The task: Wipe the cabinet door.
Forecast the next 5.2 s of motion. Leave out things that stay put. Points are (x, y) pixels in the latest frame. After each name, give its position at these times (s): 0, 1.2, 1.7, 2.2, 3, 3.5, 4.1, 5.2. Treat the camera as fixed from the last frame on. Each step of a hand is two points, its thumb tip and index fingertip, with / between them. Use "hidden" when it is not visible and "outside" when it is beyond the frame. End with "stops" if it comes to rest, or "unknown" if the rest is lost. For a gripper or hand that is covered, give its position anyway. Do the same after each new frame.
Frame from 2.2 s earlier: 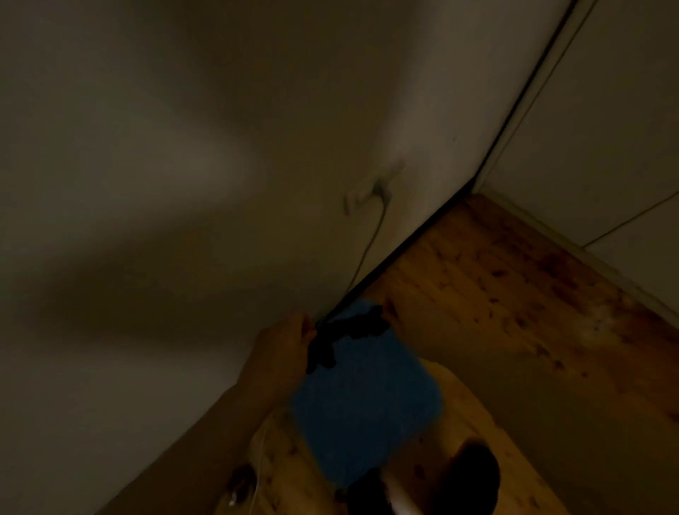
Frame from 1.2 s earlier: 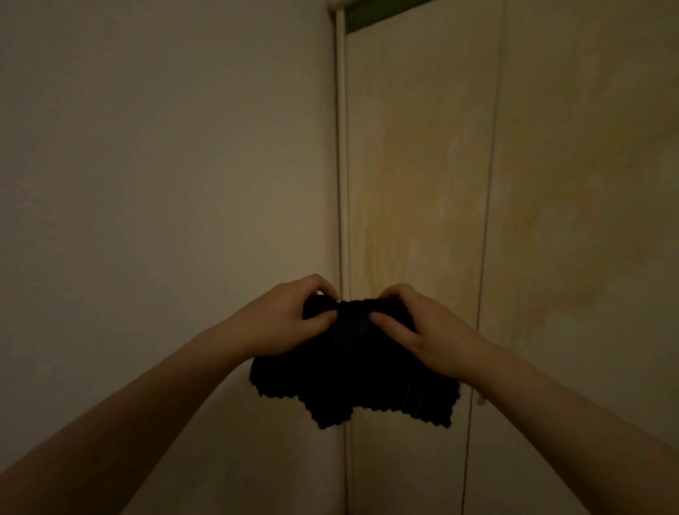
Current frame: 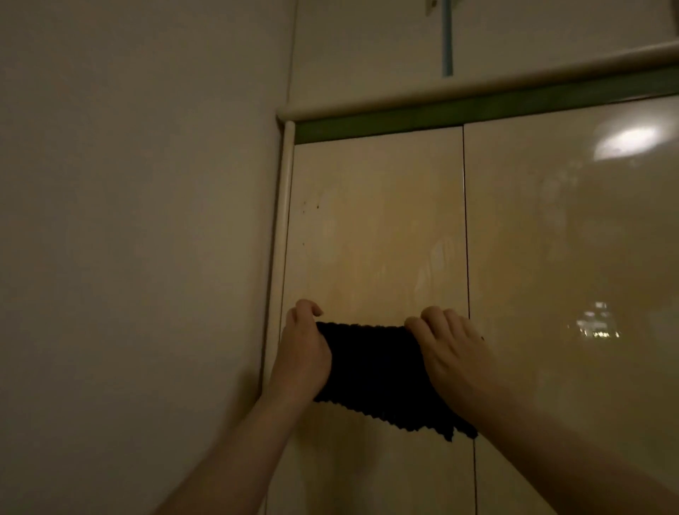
black rag with scalloped edges: (377, 374) (339, 261) (338, 260) (338, 258) (334, 229) (339, 179) (342, 196) (389, 231)
left hand: (310, 328)/(324, 315) (303, 249)/(306, 230) (315, 252)/(312, 224) (328, 245)/(307, 222) (325, 223)/(308, 196) (333, 175)/(323, 150) (336, 192)/(324, 166) (384, 226)/(369, 197)
right hand: (426, 350)/(419, 332) (368, 241)/(358, 221) (367, 253)/(368, 240) (344, 258)/(366, 235) (337, 223)/(356, 194) (339, 175)/(351, 145) (343, 191)/(355, 161) (393, 225)/(403, 196)

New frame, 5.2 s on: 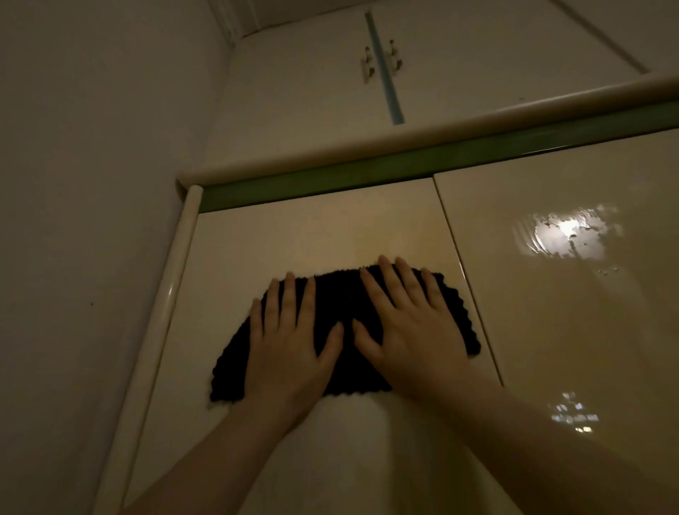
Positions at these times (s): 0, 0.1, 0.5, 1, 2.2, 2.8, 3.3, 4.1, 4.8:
black rag with scalloped edges: (347, 330) (357, 305) (374, 231) (405, 279) (553, 316) (507, 205) (529, 224) outside outside
left hand: (337, 321)/(308, 274) (346, 298)/(317, 251) (366, 225)/(341, 193) (398, 274)/(366, 234) (550, 308)/(495, 254) (508, 198)/(471, 164) (536, 217)/(493, 179) outside/(620, 302) outside/(619, 205)
right hand: (353, 318)/(365, 269) (363, 291)/(373, 241) (381, 220)/(390, 182) (418, 268)/(422, 222) (581, 309)/(564, 246) (524, 195)/(529, 154) (551, 215)/(554, 173) outside outside

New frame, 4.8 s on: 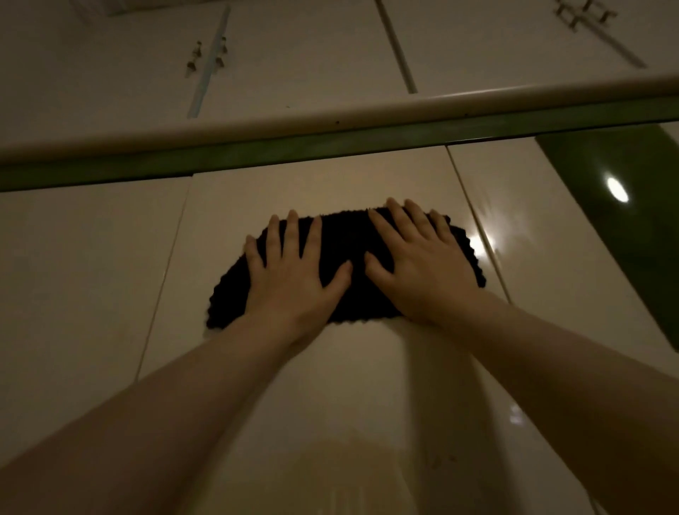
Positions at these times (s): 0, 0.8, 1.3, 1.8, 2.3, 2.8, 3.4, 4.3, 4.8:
black rag with scalloped edges: (352, 265) (377, 201) (384, 301) (402, 458) outside (345, 345) (337, 310) outside (220, 451)
left hand: (346, 260)/(315, 214) (374, 200)/(345, 162) (380, 305)/(345, 249) (397, 467)/(350, 375) outside/(358, 481) (336, 353)/(306, 287) (324, 320)/(293, 264) outside/(214, 467) (201, 458)/(188, 375)
right hand: (366, 252)/(373, 205) (392, 193)/(398, 156) (405, 293)/(411, 242) (431, 449)/(440, 371) outside/(454, 468) (361, 336)/(374, 277) (353, 302)/(366, 249) outside/(310, 455) (238, 444)/(259, 369)

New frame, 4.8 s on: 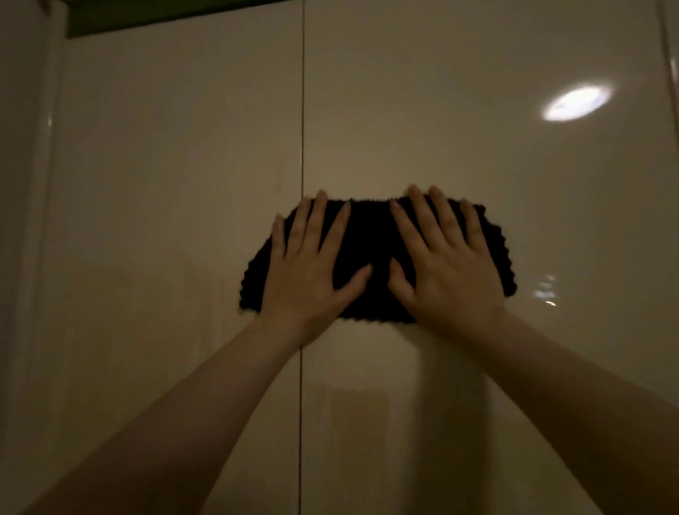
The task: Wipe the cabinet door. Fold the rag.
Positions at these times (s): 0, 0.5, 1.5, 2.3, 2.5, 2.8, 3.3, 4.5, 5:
black rag with scalloped edges: (378, 260) (320, 170) (262, 333) (174, 229) (160, 223) (132, 275) (105, 341) (80, 400) (85, 420)
left hand: (366, 263)/(343, 206) (306, 176)/(284, 126) (252, 339)/(236, 283) (161, 233)/(144, 183) (144, 228)/(128, 179) (117, 281)/(104, 231) (97, 346)/(90, 296) (80, 304)/(103, 298) (82, 336)/(94, 334)
right hand: (394, 256)/(404, 203) (332, 163)/(350, 111) (284, 328)/(299, 277) (184, 224)/(206, 176) (170, 219)/(190, 172) (144, 272)/(164, 225) (123, 341)/(138, 293) (79, 318)/(95, 341) (79, 317)/(106, 337)

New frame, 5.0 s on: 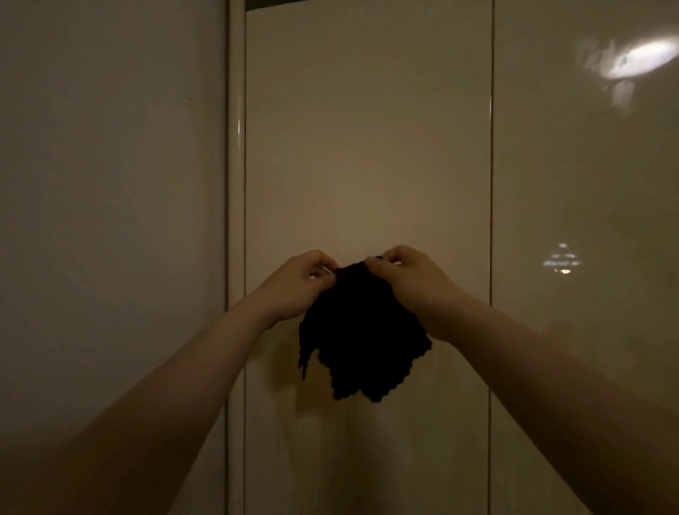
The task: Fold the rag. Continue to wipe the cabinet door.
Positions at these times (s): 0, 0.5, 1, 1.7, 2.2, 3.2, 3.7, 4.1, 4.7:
black rag with scalloped edges: (363, 331) (394, 334) (401, 313) (580, 327) (634, 237) (618, 204) (652, 264) outside outside
left hand: (336, 272)/(340, 272) (374, 319)/(378, 335) (361, 273)/(365, 260) (524, 259)/(535, 254) (602, 189)/(602, 183) (610, 182)/(605, 143) (651, 263)/(633, 212) outside/(661, 313) outside
right hand: (364, 254)/(371, 271) (392, 253)/(394, 265) (433, 258)/(442, 269) (620, 299)/(617, 260) (656, 226)/outside (649, 192)/(643, 151) (663, 268)/(676, 219) outside outside

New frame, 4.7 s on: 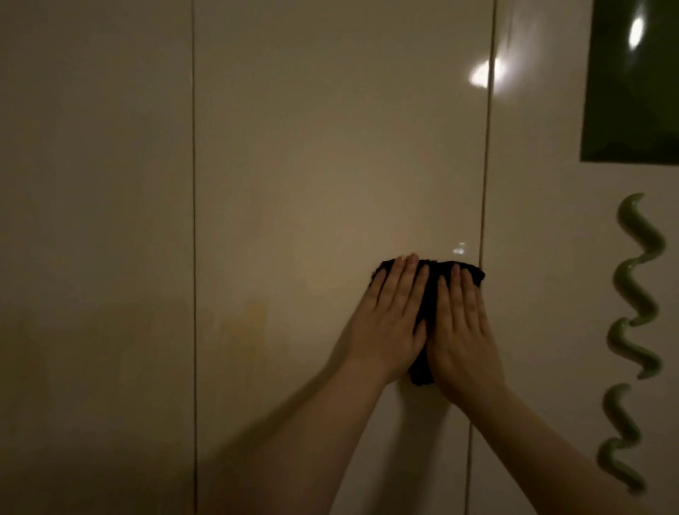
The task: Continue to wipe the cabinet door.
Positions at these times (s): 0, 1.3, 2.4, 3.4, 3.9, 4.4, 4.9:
black rag with scalloped edges: (428, 316) (320, 353) (248, 390) (228, 288) (234, 401) (238, 457) (304, 341)
left hand: (423, 312)/(413, 263) (320, 351)/(304, 305) (248, 393)/(240, 342) (228, 295)/(207, 249) (237, 409)/(220, 360) (237, 463)/(221, 413) (305, 344)/(289, 295)
right hand: (430, 320)/(447, 280) (330, 352)/(332, 315) (259, 393)/(267, 350) (237, 288)/(236, 248) (246, 402)/(246, 361) (249, 463)/(245, 418) (318, 335)/(316, 299)

